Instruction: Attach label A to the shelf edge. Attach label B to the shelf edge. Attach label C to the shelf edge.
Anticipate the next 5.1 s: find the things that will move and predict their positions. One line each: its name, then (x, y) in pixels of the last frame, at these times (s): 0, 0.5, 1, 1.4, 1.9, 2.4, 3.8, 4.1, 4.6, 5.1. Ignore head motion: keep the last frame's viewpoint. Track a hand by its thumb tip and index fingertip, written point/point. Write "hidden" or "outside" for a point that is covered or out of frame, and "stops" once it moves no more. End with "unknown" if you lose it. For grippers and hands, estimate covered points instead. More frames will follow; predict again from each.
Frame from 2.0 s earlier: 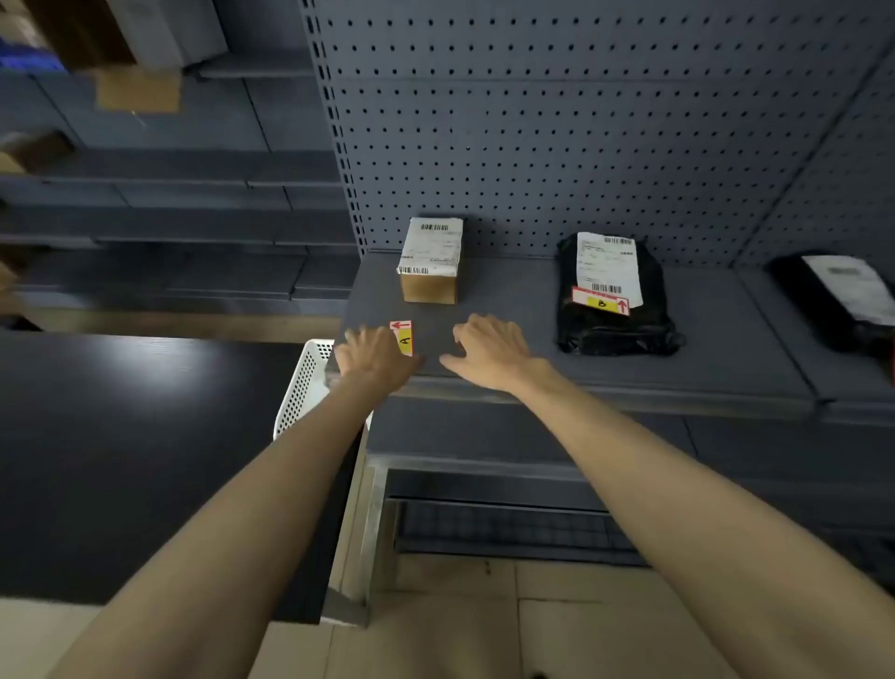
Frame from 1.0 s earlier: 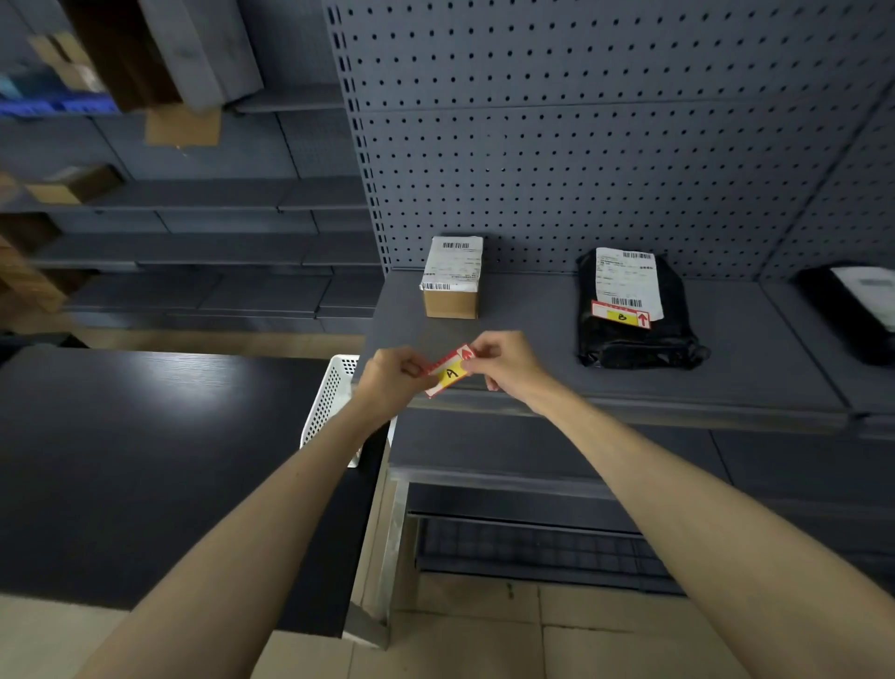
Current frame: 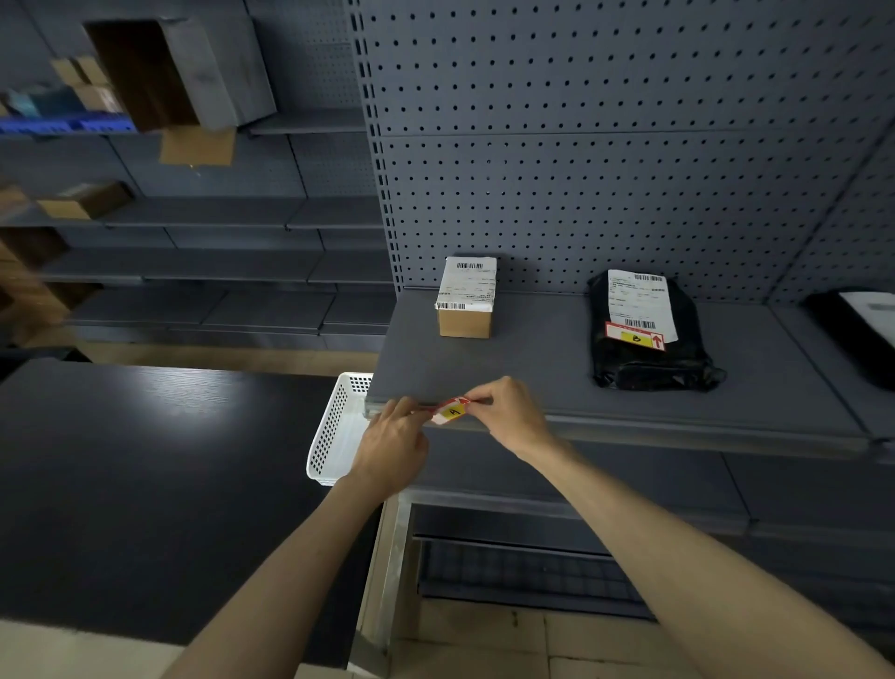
red and yellow label B: (635, 337) (635, 337) (635, 337) (649, 338) (679, 347) (691, 386) (699, 419) (694, 422) (685, 426) (685, 426)
left hand: (417, 431)/(433, 410) (436, 423)/(436, 420) (613, 356)/(606, 354) (639, 337)/(644, 318) (678, 359)/(675, 332) (685, 406)/(681, 381) (724, 412)/(708, 408) (873, 367)/(837, 358) outside outside
right hand: (459, 405)/(457, 402) (475, 392)/(491, 387) (672, 364)/(687, 361) (711, 344)/(720, 342) (716, 333)/(716, 337) (722, 381)/(720, 381) (787, 399)/(785, 381) outside outside outside

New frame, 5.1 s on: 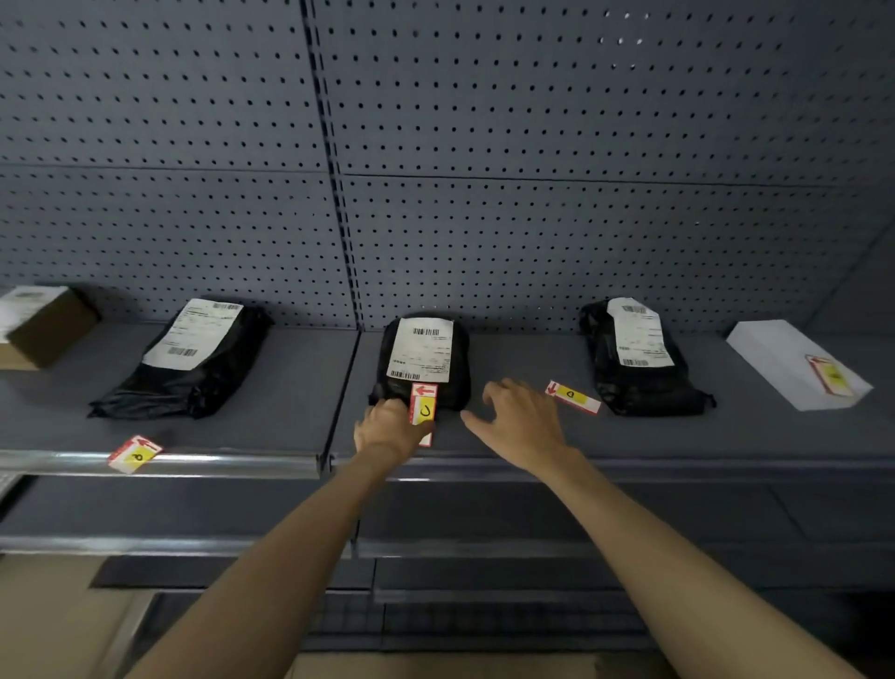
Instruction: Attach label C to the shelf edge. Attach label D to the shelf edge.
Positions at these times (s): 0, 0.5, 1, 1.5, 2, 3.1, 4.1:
red and yellow label C: (422, 412) (423, 429) (431, 444) (431, 450) (428, 451) (425, 461) (406, 456)
left hand: (432, 423)/(408, 426) (414, 437)/(410, 435) (390, 465)/(394, 458) (394, 481)/(405, 458) (396, 488)/(404, 455) (390, 480)/(402, 466) (572, 386)/(566, 369)
right hand: (463, 408)/(488, 405) (442, 426)/(442, 412) (457, 440)/(453, 431) (457, 449)/(452, 438) (453, 452)/(447, 445) (442, 450)/(439, 454) (640, 381)/(653, 366)

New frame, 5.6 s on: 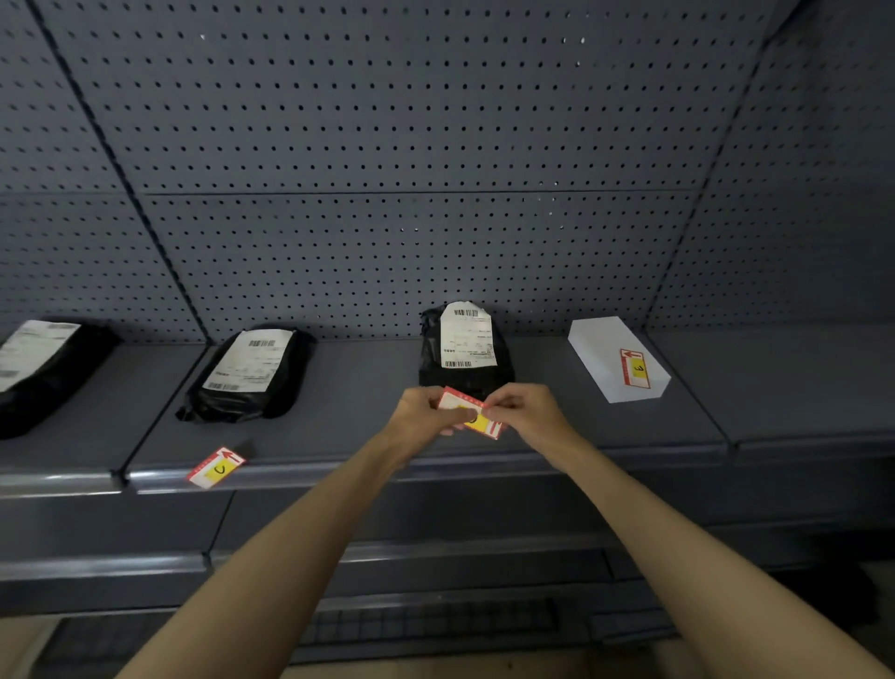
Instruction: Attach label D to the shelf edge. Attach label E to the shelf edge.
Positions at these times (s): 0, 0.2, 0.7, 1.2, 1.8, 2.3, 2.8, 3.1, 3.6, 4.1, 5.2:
red and yellow label D: (471, 414) (491, 436) (471, 456) (468, 456) (466, 464) (479, 453) stops
red and yellow label E: (635, 368) (635, 368) (635, 368) (635, 368) (635, 368) (635, 368) (635, 368) (637, 363) (667, 409) (693, 434) (686, 442)
left hand: (475, 417)/(466, 413) (468, 453)/(459, 454) (437, 492)/(442, 468) (437, 480)/(443, 456) (435, 480)/(443, 462) (493, 431)/(488, 433) (648, 377)/(634, 363) (644, 387)/(636, 376) (636, 411)/(663, 404) (648, 462)/(643, 457) (651, 475)/(641, 463)
right hand: (487, 415)/(484, 409) (505, 434)/(499, 431) (489, 444)/(487, 453) (484, 441)/(480, 446) (478, 444)/(471, 448) (554, 420)/(567, 411) (677, 373)/(692, 372) (685, 370)/(695, 369) (680, 396)/(683, 402) (715, 430)/(712, 425) (700, 431)/(693, 429)

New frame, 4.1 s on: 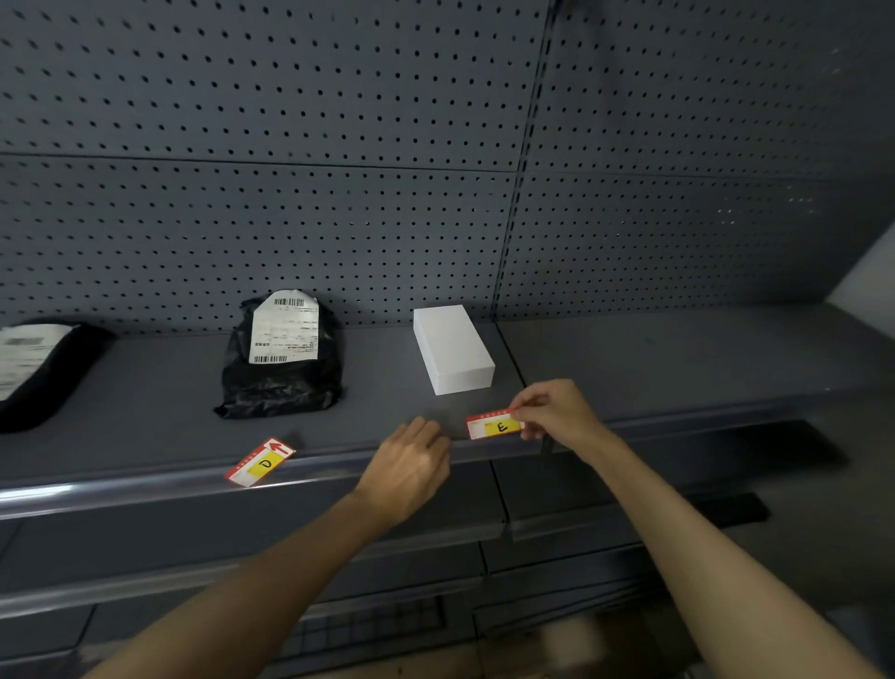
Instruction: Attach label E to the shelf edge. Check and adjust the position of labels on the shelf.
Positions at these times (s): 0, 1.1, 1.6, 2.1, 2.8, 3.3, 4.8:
red and yellow label E: (495, 423) (483, 431) (478, 442) (468, 446) stops
left hand: (445, 456)/(442, 450) (450, 469)/(447, 457) (446, 464)/(448, 451) (314, 369)/(293, 364) outside unknown
right hand: (515, 417)/(511, 413) (503, 420)/(496, 417) (495, 430)/(491, 425) (376, 368)/(405, 360) outside outside outside

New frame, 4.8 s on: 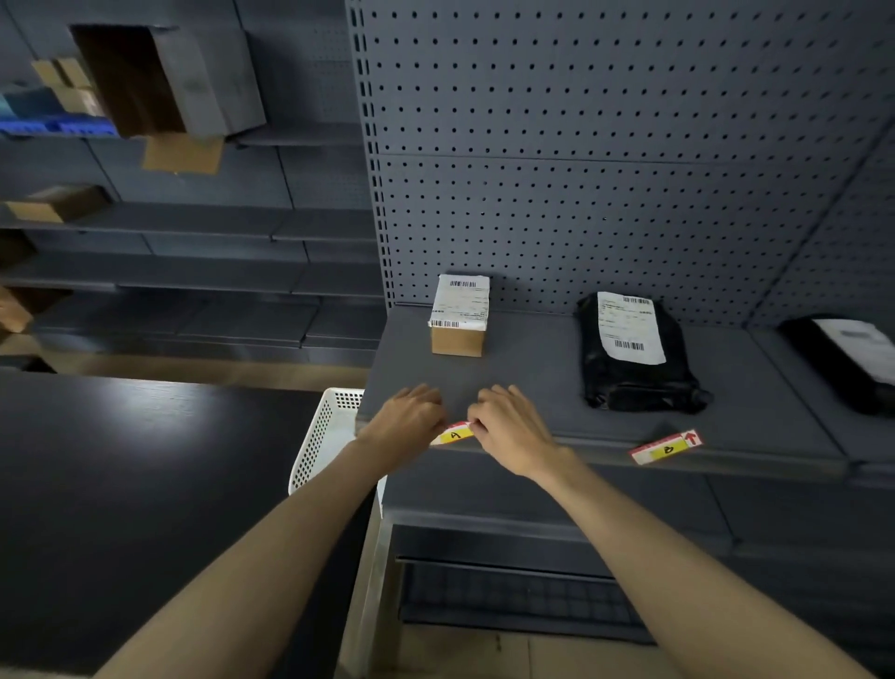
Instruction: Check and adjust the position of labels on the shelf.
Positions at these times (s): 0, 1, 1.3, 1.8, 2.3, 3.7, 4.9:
red and yellow label A: (452, 434) (470, 445) (470, 445) (470, 445) (470, 445) (470, 445) hidden
red and yellow label B: (666, 447) (666, 447) (666, 447) (672, 451) (674, 457) (685, 461) (685, 461)
left hand: (446, 416)/(443, 418) (531, 391)/(524, 394) (642, 402)/(637, 393) (681, 433)/(669, 433) (641, 447)/(652, 445) outside outside
right hand: (473, 415)/(473, 420) (594, 403)/(604, 398) (682, 407)/(688, 401) (699, 434)/(693, 428) (710, 445)/(704, 452) outside outside

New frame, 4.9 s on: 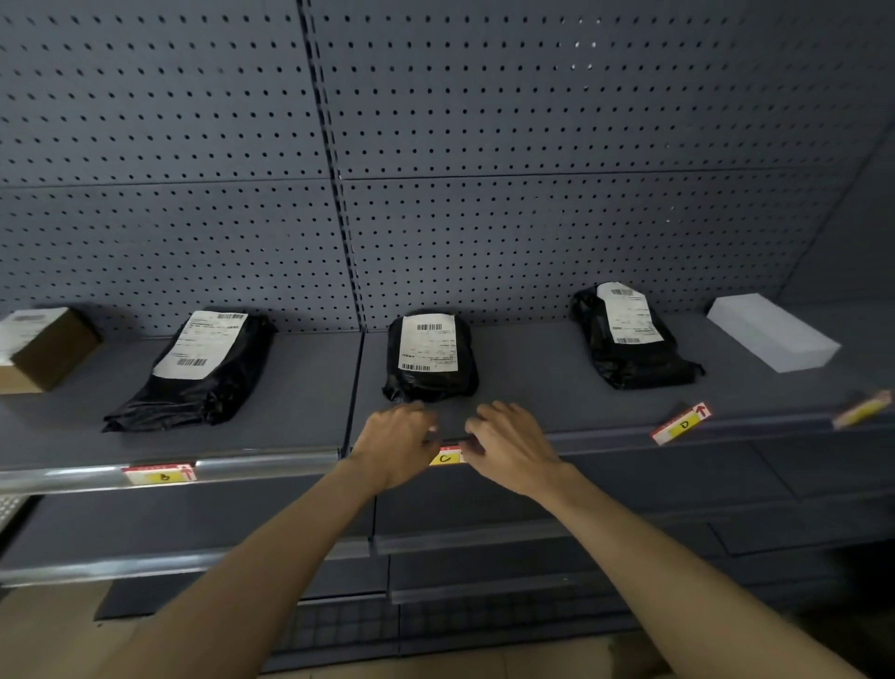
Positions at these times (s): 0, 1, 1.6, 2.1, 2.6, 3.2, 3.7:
red and yellow label D: (681, 423) (703, 423) (703, 427) (705, 434) (732, 432) stops
left hand: (438, 433)/(436, 428) (686, 413)/(663, 407) (692, 418)/(691, 415) (682, 431)/(685, 427) (791, 386)/(759, 372) (851, 399)/(843, 396) (865, 404)/(862, 398)
right hand: (465, 436)/(478, 437) (727, 399)/(726, 392) (713, 413)/(710, 415) (716, 424)/(709, 424) (845, 387)/(842, 375) outside/(894, 377) outside

